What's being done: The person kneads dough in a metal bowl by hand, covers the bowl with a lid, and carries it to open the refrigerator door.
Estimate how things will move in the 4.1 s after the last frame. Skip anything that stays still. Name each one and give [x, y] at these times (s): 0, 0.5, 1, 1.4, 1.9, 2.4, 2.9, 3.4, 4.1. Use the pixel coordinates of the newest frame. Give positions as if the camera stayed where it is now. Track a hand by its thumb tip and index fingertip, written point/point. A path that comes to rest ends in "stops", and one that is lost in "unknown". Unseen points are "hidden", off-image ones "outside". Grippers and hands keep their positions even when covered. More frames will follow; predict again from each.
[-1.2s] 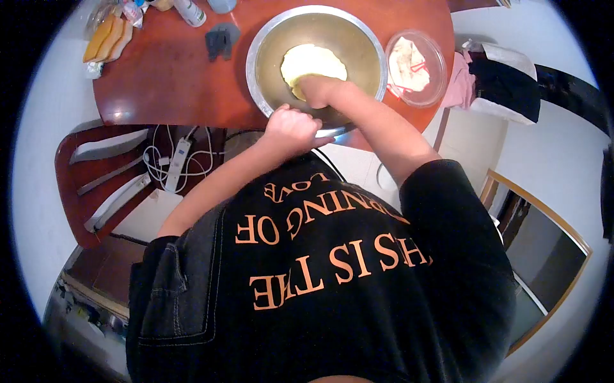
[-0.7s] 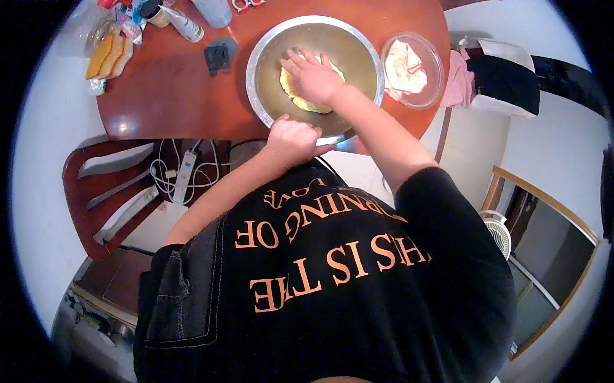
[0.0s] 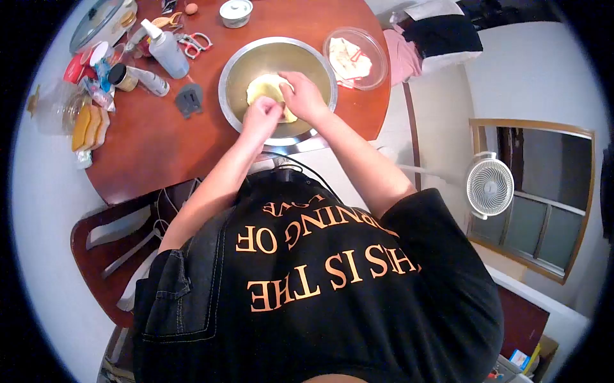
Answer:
large metal mixing bowl: [278, 92] [278, 92] [278, 92] [278, 92] [278, 92] [276, 93] [278, 92] [295, 95] [430, 204]
pale yellow dough: [272, 98] [278, 96] [278, 96] [278, 96] [278, 96] [278, 96] [276, 97] [289, 105] [420, 200]
clear round lid: [355, 59] [355, 59] [350, 59] [349, 58] [306, 62] [279, 89] [279, 89] [299, 92] [437, 206]
left hand: [286, 105]/[283, 105] [252, 76]/[276, 77] [287, 108]/[274, 103] [305, 116]/[298, 107] [288, 85]/[272, 78] [251, 117]/[234, 114] [247, 115]/[230, 107] [258, 99]/[254, 95] [423, 194]/[417, 189]
right hand: [282, 85]/[277, 75] [270, 104]/[259, 87] [370, 74]/[381, 67] [376, 70]/[381, 68] [351, 64]/[349, 51] [327, 78]/[328, 64] [325, 80]/[334, 63] [342, 106]/[349, 104] [448, 231]/[451, 229]

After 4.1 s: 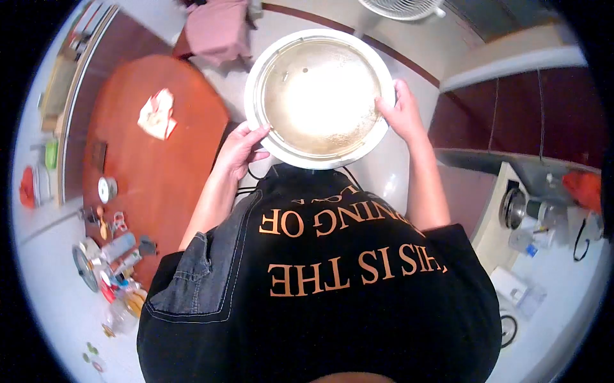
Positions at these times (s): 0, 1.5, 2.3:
large metal mixing bowl: [319, 101] [512, 60] [500, 60]
pale yellow dough: [319, 103] [501, 59] [490, 58]
clear round lid: [320, 97] [522, 58] [512, 55]
left hand: [267, 125]/[267, 124] [518, 37]/[519, 37] [561, 58]/[563, 60]
right hand: [375, 98]/[386, 87] [515, 83]/[511, 83] [507, 60]/[504, 67]

